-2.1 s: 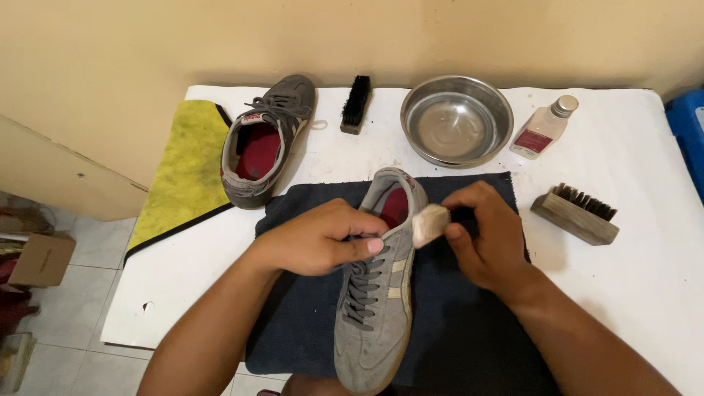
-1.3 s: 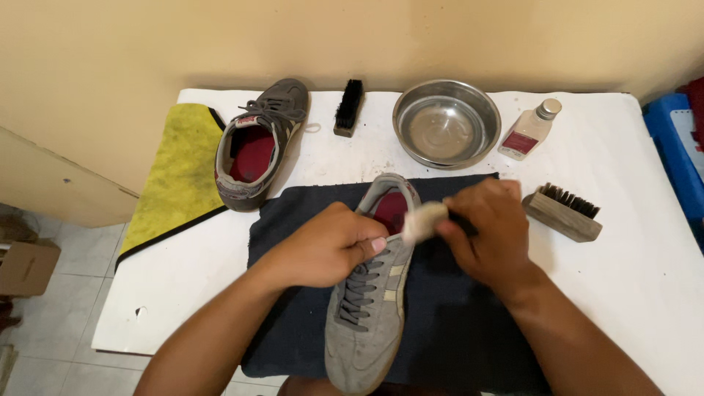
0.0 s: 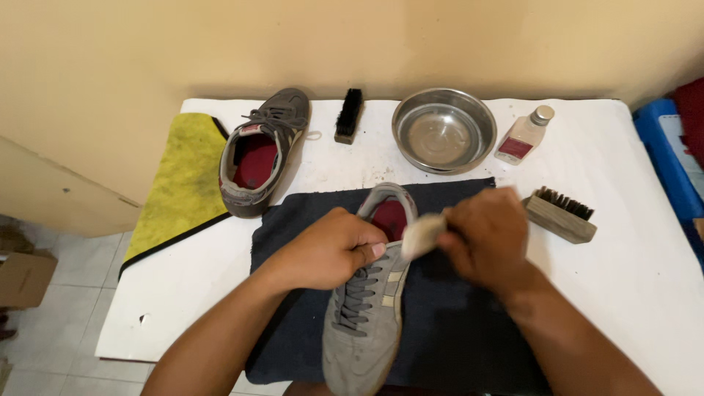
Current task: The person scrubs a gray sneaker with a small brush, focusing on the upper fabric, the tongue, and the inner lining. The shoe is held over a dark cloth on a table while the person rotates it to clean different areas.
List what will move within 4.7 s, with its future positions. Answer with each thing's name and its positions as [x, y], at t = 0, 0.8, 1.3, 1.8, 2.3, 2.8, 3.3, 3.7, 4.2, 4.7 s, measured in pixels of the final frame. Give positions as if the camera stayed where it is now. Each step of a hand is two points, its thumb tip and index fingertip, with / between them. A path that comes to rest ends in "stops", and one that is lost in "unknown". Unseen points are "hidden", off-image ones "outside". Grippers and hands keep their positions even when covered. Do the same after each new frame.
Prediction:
gray sneaker with red insole: [366, 291] [367, 294] [365, 293] [366, 295] [363, 292] [364, 295] [362, 295] [364, 295] [367, 296] [352, 274]
small white-headed scrub brush: [427, 234] [398, 264] [435, 213] [399, 264] [434, 216] [431, 232] [421, 227] [424, 234] [431, 230] [416, 226]
left hand: [384, 246]/[363, 263] [383, 248]/[364, 269] [384, 252]/[367, 267] [384, 253]/[366, 269] [383, 251]/[368, 266] [380, 249]/[359, 269] [381, 251]/[359, 270] [384, 250]/[362, 274] [384, 291]/[381, 276] [373, 260]/[367, 253]
right hand: [436, 242]/[445, 218] [402, 265]/[413, 246] [443, 225]/[453, 200] [403, 269]/[414, 244] [441, 223]/[452, 200] [440, 241]/[449, 215] [426, 234]/[442, 214] [398, 264]/[421, 220] [417, 243]/[412, 215] [426, 235]/[411, 204]

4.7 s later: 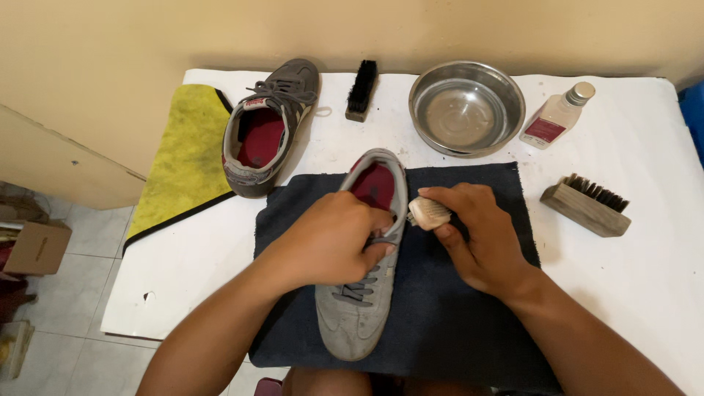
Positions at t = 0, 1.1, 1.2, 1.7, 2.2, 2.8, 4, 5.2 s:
small white-headed scrub brush: [432, 213] [415, 202] [423, 215] [426, 204] [424, 208] [426, 219] [409, 232] [439, 190]
left hand: [384, 248]/[378, 241] [386, 246]/[390, 240] [387, 245]/[391, 241] [388, 246]/[394, 239] [389, 251]/[398, 240] [391, 249]/[399, 237] [390, 246]/[398, 234] [392, 254]/[398, 241]
right hand: [443, 223]/[428, 189] [429, 210]/[431, 202] [427, 223]/[434, 213] [436, 212]/[434, 192] [423, 219]/[434, 200] [424, 231]/[431, 206] [405, 241]/[415, 219] [436, 198]/[447, 178]

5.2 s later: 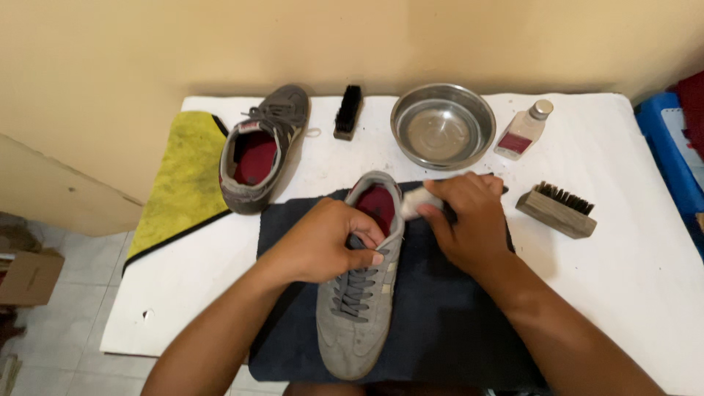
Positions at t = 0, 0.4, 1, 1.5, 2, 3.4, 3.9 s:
small white-headed scrub brush: [421, 201] [435, 213] [402, 227] [397, 229] [388, 253] [428, 217] [440, 210]
left hand: [380, 261]/[385, 249] [380, 264]/[387, 246] [376, 259]/[386, 248] [377, 257]/[384, 245] [377, 258]/[388, 246] [376, 257]/[383, 243] [387, 233]/[386, 243]
right hand: [419, 209]/[429, 190] [435, 218]/[438, 191] [401, 234]/[413, 225] [398, 237]/[412, 226] [390, 258]/[398, 245] [425, 227]/[431, 202] [440, 216]/[443, 188]

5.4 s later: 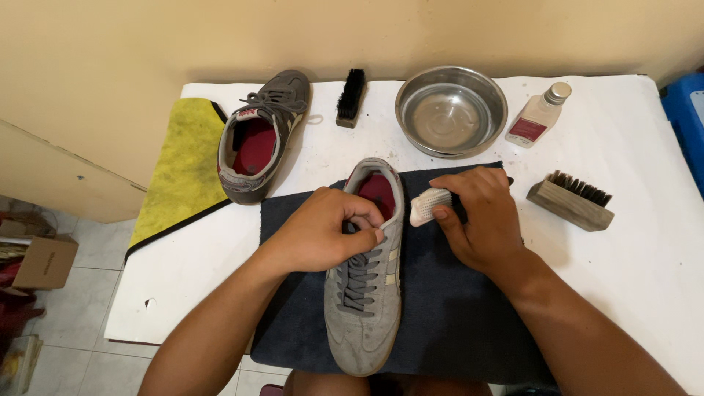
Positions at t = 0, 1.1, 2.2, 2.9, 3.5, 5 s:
gray sneaker with red insole: [365, 270] [371, 248] [374, 270] [417, 244] [362, 204] [372, 208]
small white-headed scrub brush: [433, 205] [482, 175] [478, 172] [499, 181] [504, 168] [496, 163]
left hand: [377, 235]/[385, 239] [354, 223]/[367, 224] [394, 253]/[393, 240] [388, 300]/[362, 297] [372, 238]/[368, 234] [426, 265]/[409, 254]
right hand: [433, 206]/[434, 179] [459, 195]/[481, 148] [471, 181]/[475, 149] [484, 190]/[477, 174] [493, 173]/[487, 157] [500, 179]/[491, 137]

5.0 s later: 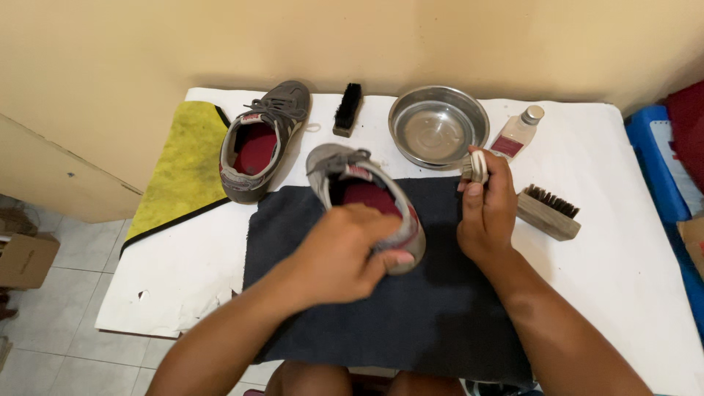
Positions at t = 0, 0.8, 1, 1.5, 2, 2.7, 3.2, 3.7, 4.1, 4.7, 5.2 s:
gray sneaker with red insole: [364, 204] [361, 176] [372, 176] [344, 160] [350, 164] stops
small white-headed scrub brush: [476, 169] [475, 168] [476, 167] [451, 189] [456, 170] [443, 183] [400, 222] [407, 228] [382, 242] [395, 234] [428, 205]
black-bristled wooden brush: [348, 109] [359, 96] [369, 94] stops
left hand: [411, 256]/[396, 246] [392, 240]/[389, 232] [394, 245]/[388, 238] [366, 198]/[356, 200] [380, 207]/[372, 217] [384, 213]/[380, 213] [374, 197]/[374, 205] [385, 211]/[376, 219] [382, 210]/[373, 221] [382, 211]/[378, 218] [384, 210]/[369, 218]
right hand: [480, 183]/[473, 146] [479, 180]/[471, 147] [482, 179]/[472, 147] [460, 207]/[451, 156] [465, 179]/[467, 156] [463, 173]/[437, 169] [402, 233]/[402, 204] [403, 238]/[415, 213] [381, 255]/[390, 240] [403, 236]/[407, 226] [425, 217]/[441, 200]

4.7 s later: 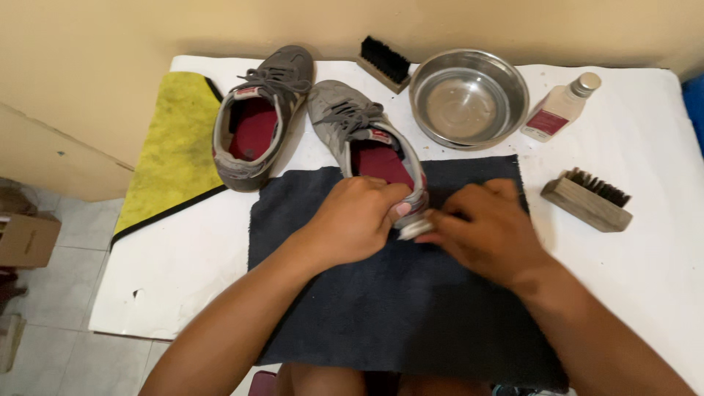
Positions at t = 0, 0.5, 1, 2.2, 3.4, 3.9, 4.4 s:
small white-headed scrub brush: [417, 228] [455, 195] [405, 237] [456, 193] [479, 169] [478, 171] [467, 174]
left hand: [404, 204]/[399, 211] [405, 202]/[388, 211] [407, 199]/[396, 213] [401, 205]/[391, 216] [401, 223]/[386, 208] [388, 233]/[387, 211] [400, 222]/[386, 210]
right hand: [425, 230]/[431, 220] [451, 209]/[471, 189] [413, 244]/[417, 240] [451, 205]/[472, 178] [467, 180]/[489, 149] [495, 158]/[479, 177] [473, 176]/[461, 177]

